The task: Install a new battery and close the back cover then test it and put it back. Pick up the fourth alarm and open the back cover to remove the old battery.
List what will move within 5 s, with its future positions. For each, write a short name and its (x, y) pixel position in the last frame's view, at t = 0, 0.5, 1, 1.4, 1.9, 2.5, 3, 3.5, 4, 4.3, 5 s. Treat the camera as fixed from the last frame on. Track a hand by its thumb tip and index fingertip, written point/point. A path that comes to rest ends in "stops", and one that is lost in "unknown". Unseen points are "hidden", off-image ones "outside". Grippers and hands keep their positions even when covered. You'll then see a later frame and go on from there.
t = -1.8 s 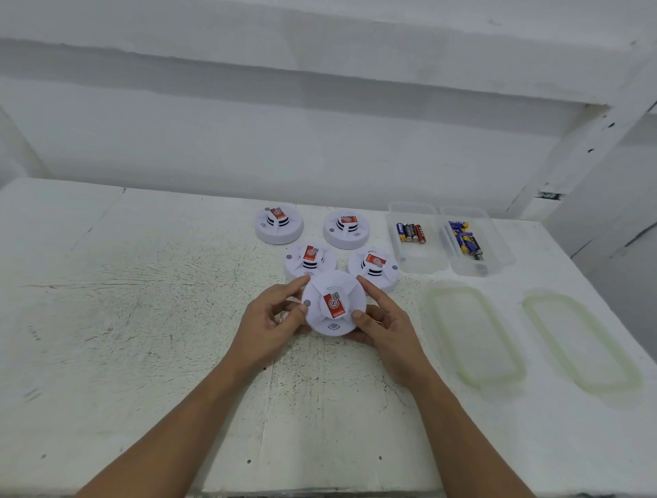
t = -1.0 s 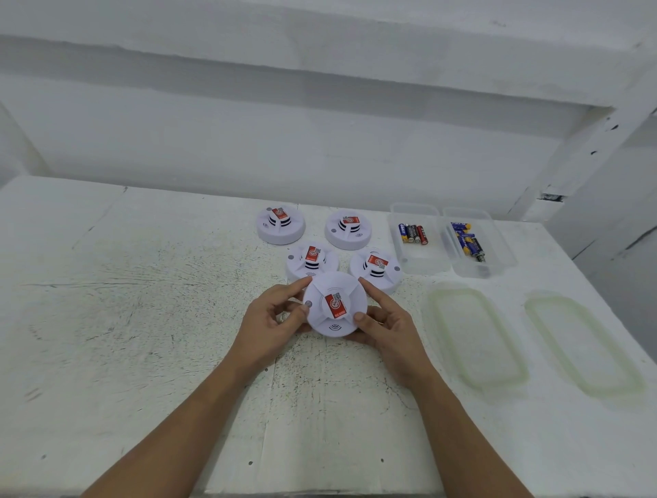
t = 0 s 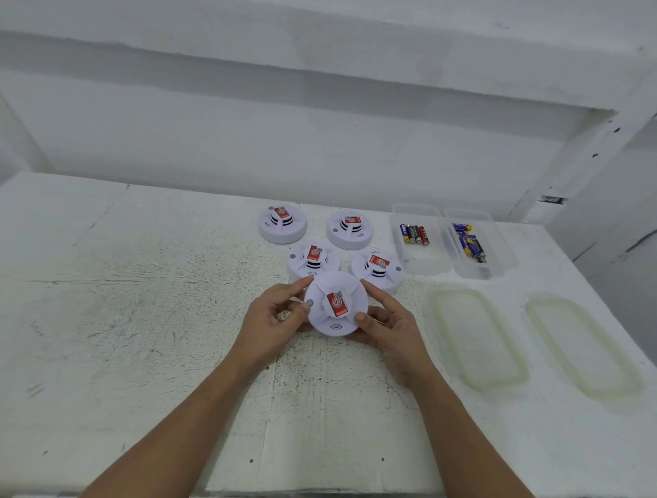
white round smoke alarm: (337, 303) (336, 303) (336, 304) (314, 304) (224, 259) stops
white round smoke alarm: (282, 222) (282, 222) (282, 222) (282, 222) (282, 222) (282, 222) (280, 222) (285, 207) (310, 284) (327, 327) (331, 341)
white plastic back cover: hidden hidden hidden hidden hidden hidden hidden hidden (296, 270) (320, 317) (328, 334)
left hand: (307, 304)/(312, 279) (308, 304)/(312, 279) (309, 305)/(311, 279) (283, 298)/(288, 277) (203, 246)/(202, 238) (206, 238)/(206, 239) (261, 214)/(252, 217) (265, 181)/(264, 192) (287, 291)/(280, 279) (301, 351)/(298, 323) (340, 386)/(327, 288)
right hand: (354, 316)/(358, 281) (353, 316)/(358, 282) (353, 316)/(359, 283) (328, 314)/(336, 285) (235, 260)/(238, 239) (241, 258)/(243, 264) (295, 214)/(292, 212) (296, 194)/(295, 195) (331, 269)/(338, 274) (342, 333)/(351, 332) (338, 354)/(328, 340)

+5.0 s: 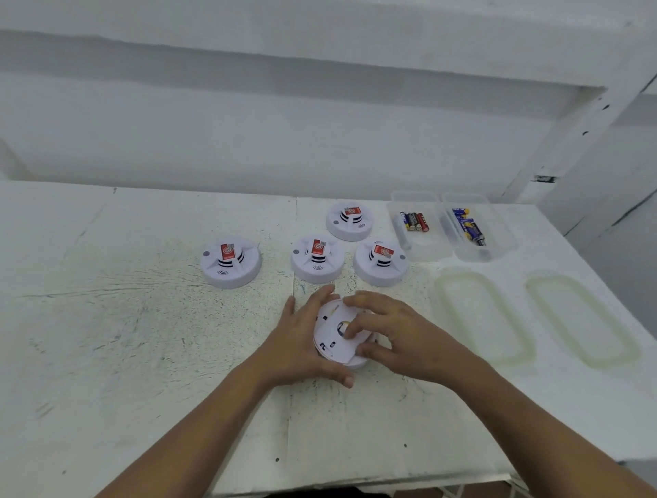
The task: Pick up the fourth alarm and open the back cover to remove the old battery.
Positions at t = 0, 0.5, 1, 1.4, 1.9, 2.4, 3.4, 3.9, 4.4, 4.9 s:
white round smoke alarm: (344, 334) (348, 334) (347, 335) (346, 334) (351, 334) (352, 333) (351, 328) stops
white plastic back cover: (345, 329) (354, 327) (353, 319) (355, 318) (385, 293) (410, 306) (417, 304) stops
left hand: (359, 378)/(338, 282) (365, 384)/(342, 295) (363, 377)/(349, 297) (364, 374)/(346, 296) (366, 374)/(345, 298) (364, 373)/(337, 295) (374, 366)/(346, 294) (376, 363)/(348, 296) (375, 366)/(342, 287) (374, 367)/(338, 285)
right hand: (354, 346)/(343, 334) (348, 340)/(350, 328) (353, 337)/(341, 309) (354, 346)/(357, 335) (362, 311)/(368, 293) (395, 336)/(400, 311) (342, 307)/(346, 308) (343, 312)/(352, 306) (425, 211)/(433, 206) (425, 242)/(430, 226)

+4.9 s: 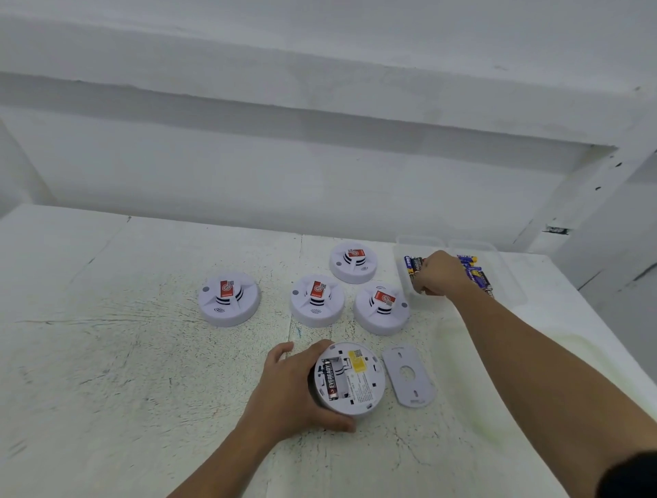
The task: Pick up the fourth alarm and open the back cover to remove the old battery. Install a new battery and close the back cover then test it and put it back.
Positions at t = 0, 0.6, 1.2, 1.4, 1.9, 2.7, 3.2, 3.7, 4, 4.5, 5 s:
black and red battery: (331, 380) (329, 378) (328, 380) (328, 380) (330, 381) (335, 383) (376, 306) (395, 295) (405, 290) (418, 283) (418, 283)
left hand: (362, 431)/(332, 333) (362, 426)/(336, 335) (363, 430)/(341, 347) (362, 433)/(340, 342) (351, 425)/(339, 341) (350, 426)/(339, 342) (347, 420)/(329, 334) (349, 422)/(331, 337) (349, 422)/(331, 338) (351, 424)/(332, 339) (350, 425)/(336, 344)
right hand: (426, 291)/(431, 276) (440, 262)/(436, 266) (338, 382)/(324, 373) (337, 387)/(330, 390) (342, 384)/(347, 394) (342, 393)/(340, 392) (381, 315)/(379, 307) (432, 274)/(431, 272) (428, 274)/(426, 282) (474, 251)/(460, 251) (483, 286)/(477, 286)

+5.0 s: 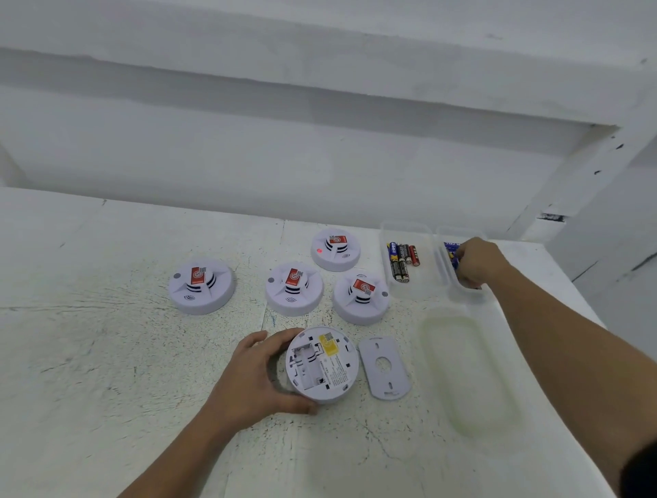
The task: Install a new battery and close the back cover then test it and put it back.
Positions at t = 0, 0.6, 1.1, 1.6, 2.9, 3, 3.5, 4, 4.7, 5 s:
blue and yellow battery: hidden hidden (413, 260) (339, 316) (300, 374) stops
left hand: (317, 419)/(307, 335) (318, 416)/(307, 331) (316, 415)/(306, 332) (317, 417)/(305, 328) (309, 407)/(302, 328) (308, 404)/(301, 325) (307, 402)/(300, 325) (310, 409)/(300, 328) (307, 402)/(300, 323) (306, 403)/(299, 326)
right hand: (471, 276)/(465, 276) (467, 275)/(463, 270) (422, 267)/(413, 253) (354, 326)/(339, 306) (303, 388)/(297, 371) (307, 386)/(298, 369) (314, 384)/(300, 367) (311, 384)/(297, 369) (309, 381)/(296, 369) (362, 287)/(353, 289)

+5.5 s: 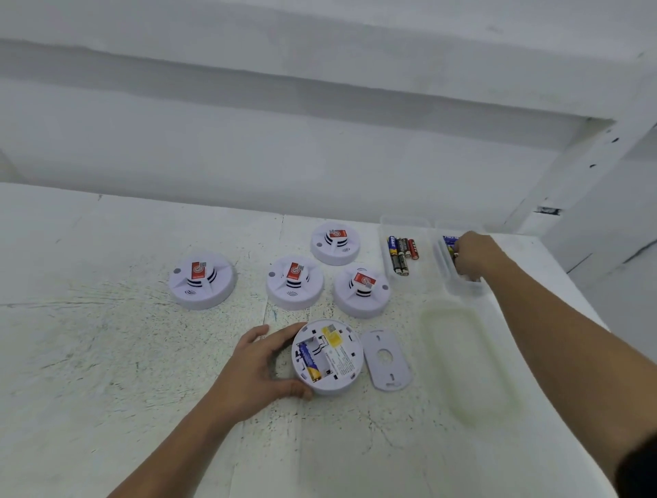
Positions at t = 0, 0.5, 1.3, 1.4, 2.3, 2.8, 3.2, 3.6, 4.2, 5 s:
black and red battery: hidden hidden (323, 328) (319, 338) (318, 359) stops
left hand: (316, 401)/(308, 324) (316, 397)/(306, 323) (317, 403)/(311, 320) (321, 408)/(313, 319) (331, 389)/(311, 321) (329, 390)/(309, 323) (329, 390)/(308, 323) (329, 390)/(309, 324) (328, 394)/(311, 321) (327, 397)/(312, 323)
right hand: (469, 264)/(463, 265) (468, 262)/(456, 247) (314, 329)/(320, 314) (310, 339)/(317, 323) (308, 340)/(311, 341) (308, 345)/(309, 321) (308, 343)/(312, 316) (305, 342)/(309, 316) (307, 343)/(314, 323) (306, 346)/(315, 326)

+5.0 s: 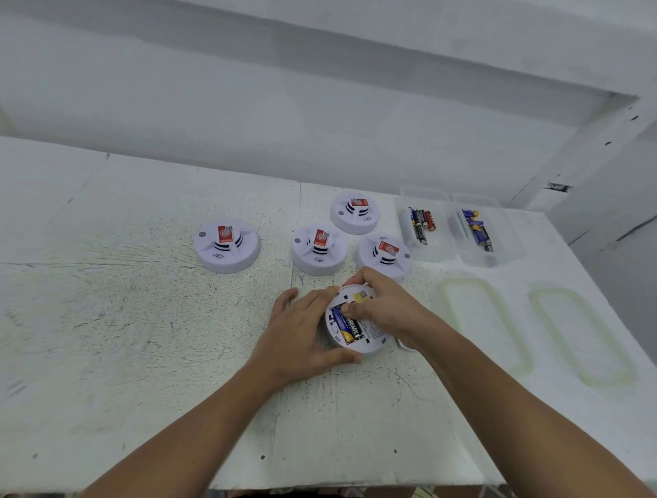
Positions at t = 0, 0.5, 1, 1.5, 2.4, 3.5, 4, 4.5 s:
white plastic back cover: (407, 341) (403, 318) (405, 319) (394, 293) (354, 319) (354, 320) (354, 320) (359, 314)
left hand: (366, 354)/(342, 288) (364, 354)/(341, 286) (363, 362)/(343, 288) (364, 367)/(348, 288) (360, 367)/(345, 287) (362, 369)/(344, 288) (362, 367)/(345, 290) (360, 341)/(350, 297)
right hand: (339, 309)/(346, 290) (398, 292)/(396, 286) (401, 327)/(410, 329) (394, 311)/(400, 309) (375, 328)/(356, 321) (351, 335)/(347, 308) (347, 333)/(345, 297) (374, 354)/(358, 315)

